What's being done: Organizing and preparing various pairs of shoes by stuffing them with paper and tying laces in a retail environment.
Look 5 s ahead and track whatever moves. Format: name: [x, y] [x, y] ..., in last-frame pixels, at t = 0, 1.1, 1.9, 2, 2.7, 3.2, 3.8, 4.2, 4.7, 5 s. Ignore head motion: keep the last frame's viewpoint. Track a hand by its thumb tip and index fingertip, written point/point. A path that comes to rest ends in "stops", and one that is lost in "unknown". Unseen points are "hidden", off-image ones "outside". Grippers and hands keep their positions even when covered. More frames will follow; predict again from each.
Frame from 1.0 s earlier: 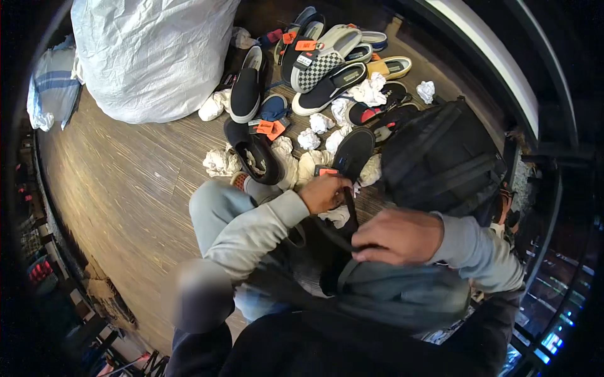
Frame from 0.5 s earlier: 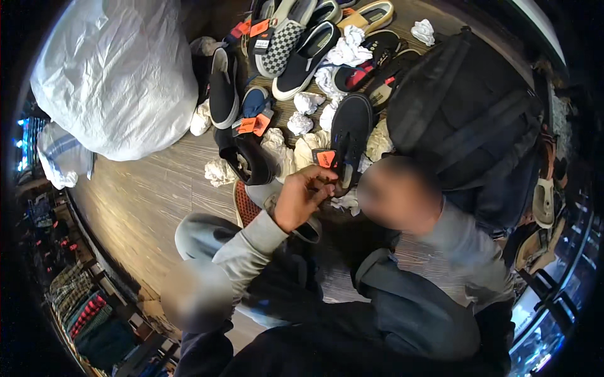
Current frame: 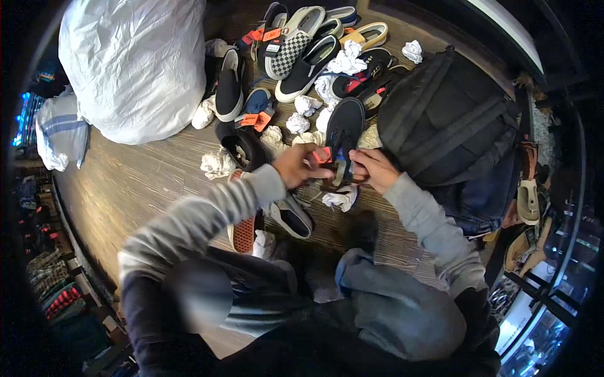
left hand: [330, 177]/[322, 163] [323, 140]/[328, 136] [340, 144]/[344, 129] [348, 142]/[351, 128] [331, 118]/[325, 128] [343, 139]/[342, 129] [346, 147]/[342, 132] stops
right hand: [353, 153]/[351, 158] [318, 227]/[307, 226] [357, 132]/[357, 124] [353, 134]/[349, 124] [409, 163]/[411, 167] [367, 135]/[380, 138] [365, 135]/[363, 128] [365, 134]/[363, 131] [364, 134]/[360, 133] [362, 131]/[362, 128]

